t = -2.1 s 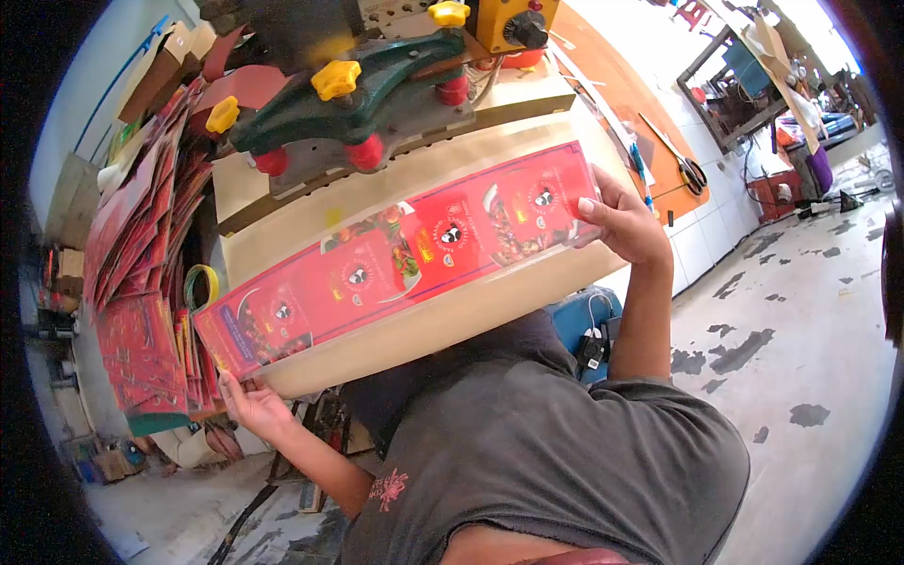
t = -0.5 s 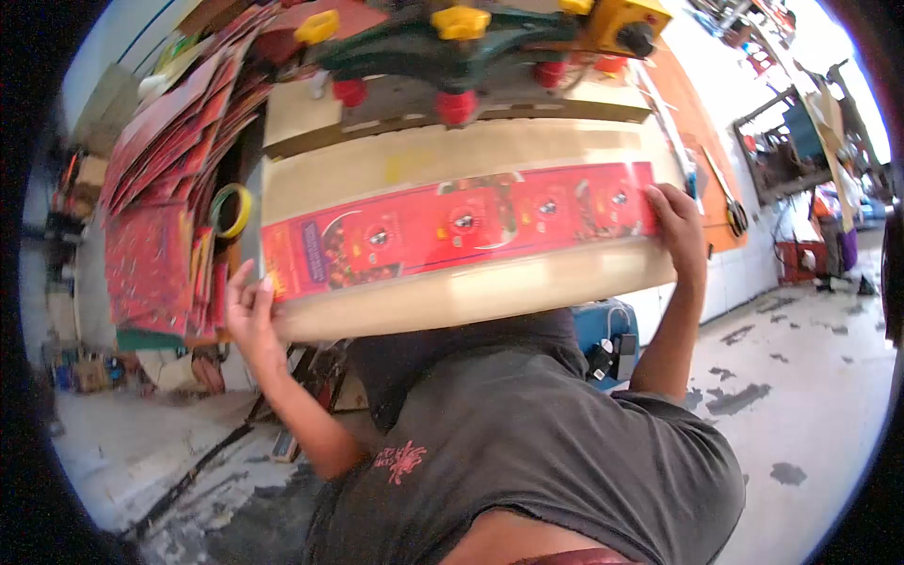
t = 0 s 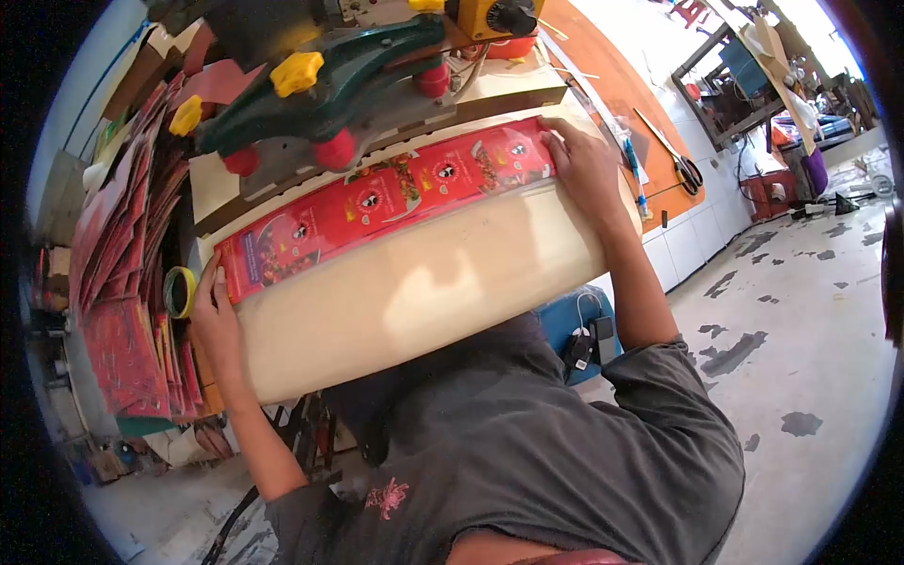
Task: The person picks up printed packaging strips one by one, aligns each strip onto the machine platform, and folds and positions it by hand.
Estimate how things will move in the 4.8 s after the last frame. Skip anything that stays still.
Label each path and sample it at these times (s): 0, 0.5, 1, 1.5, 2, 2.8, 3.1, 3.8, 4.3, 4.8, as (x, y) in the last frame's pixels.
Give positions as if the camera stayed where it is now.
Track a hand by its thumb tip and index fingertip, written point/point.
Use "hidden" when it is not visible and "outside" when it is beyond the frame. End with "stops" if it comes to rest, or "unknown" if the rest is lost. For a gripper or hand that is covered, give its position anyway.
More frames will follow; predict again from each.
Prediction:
long red printed packaging strip in clear plastic: (379, 199) (380, 192) (362, 206) (348, 206) stops

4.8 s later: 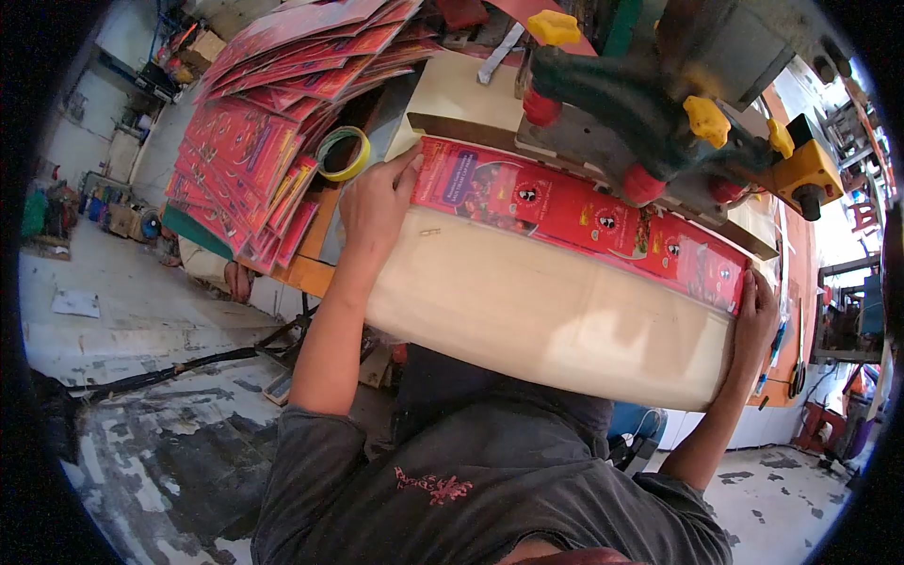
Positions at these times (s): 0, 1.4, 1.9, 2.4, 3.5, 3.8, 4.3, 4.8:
long red printed packaging strip in clear plastic: (589, 216) (629, 230) (628, 230) (603, 226) (622, 231) stops
left hand: (419, 163)/(416, 148) (425, 161)/(417, 148) (417, 165)/(414, 150) (416, 162)/(410, 157) (405, 204)/(395, 212) (405, 204)/(395, 215) (412, 206)/(393, 223) (413, 208)/(393, 230)
right hand: (752, 273)/(752, 267) (752, 276)/(753, 277) (753, 277)/(753, 279) (754, 278)/(753, 276) (735, 312)/(747, 299) (727, 317)/(746, 300) stops

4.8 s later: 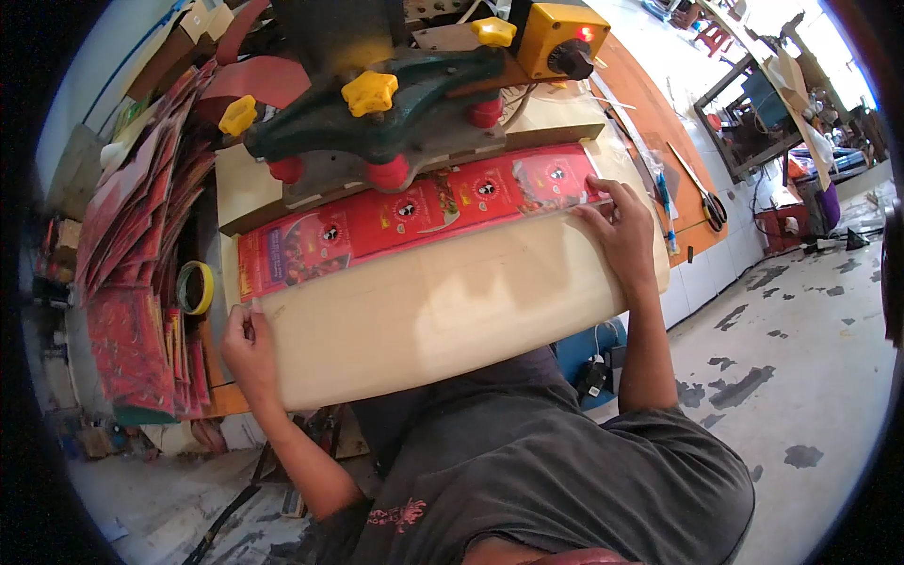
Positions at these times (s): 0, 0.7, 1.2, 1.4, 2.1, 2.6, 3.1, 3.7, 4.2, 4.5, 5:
long red printed packaging strip in clear plastic: (412, 210) (413, 210) (412, 211) (412, 211) (415, 210) (410, 210) (411, 213) (429, 268) (417, 376) (409, 416) (409, 419)
left hand: (254, 303)/(252, 329) (257, 309)/(252, 333) (257, 311)/(252, 333) (251, 312)/(249, 335) (249, 256)/(242, 244) (249, 256)/(241, 246) (240, 258)/(235, 247) (233, 334)/(215, 314) (279, 373)/(265, 347) (430, 315)/(426, 286) (443, 301)/(444, 283)
right hand: (579, 211)/(593, 183) (580, 212)/(593, 180) (581, 212)/(594, 181) (578, 214)/(593, 183) (582, 162)/(583, 156) (581, 163)/(584, 158) (590, 160)/(594, 138) (631, 196)/(610, 196) (554, 272)/(530, 271) (508, 320)/(492, 320) (497, 331)/(485, 331)

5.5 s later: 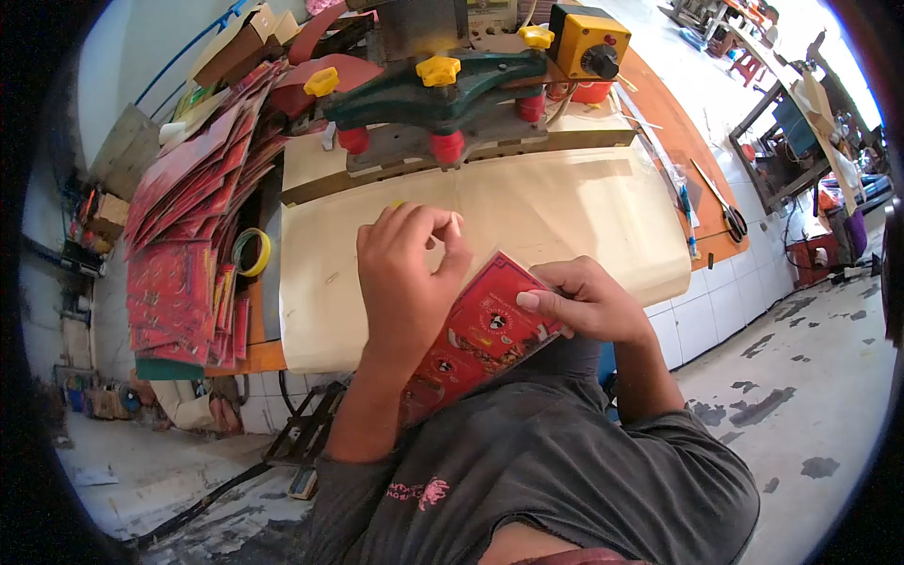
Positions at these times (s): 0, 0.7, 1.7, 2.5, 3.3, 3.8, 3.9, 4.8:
long red printed packaging strip in clear plastic: (442, 366) (458, 363) (531, 343) (655, 289) (515, 316) (291, 273) (234, 348) (440, 261)
left hand: (457, 230)/(450, 227) (489, 289)/(479, 293) (228, 320)/(256, 339) (170, 417)/(180, 415) (488, 318)/(479, 271) (299, 353)/(274, 320) (234, 365)/(215, 331) (237, 316)/(234, 299)
right hand: (524, 298)/(517, 304) (533, 331)/(521, 323) (672, 252)/(654, 254) (777, 227)/(766, 214) (655, 172)/(638, 179) (597, 278)/(571, 266) (581, 310)/(549, 289) (664, 191)/(647, 190)

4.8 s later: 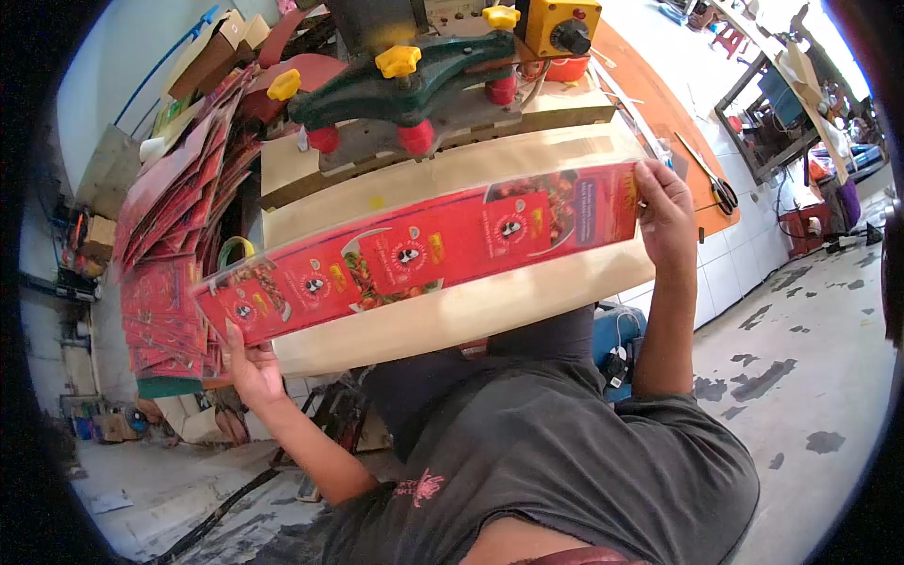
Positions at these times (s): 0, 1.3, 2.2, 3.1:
long red printed packaging strip in clear plastic: (417, 254) (448, 224) (453, 272) (474, 243)
left hand: (225, 327)/(222, 310) (245, 296)/(245, 292) (236, 283)/(243, 285) (250, 264)/(258, 267)
right hand: (647, 166)/(630, 166) (659, 176)/(652, 166) (680, 175)/(658, 165) (641, 152)/(623, 157)

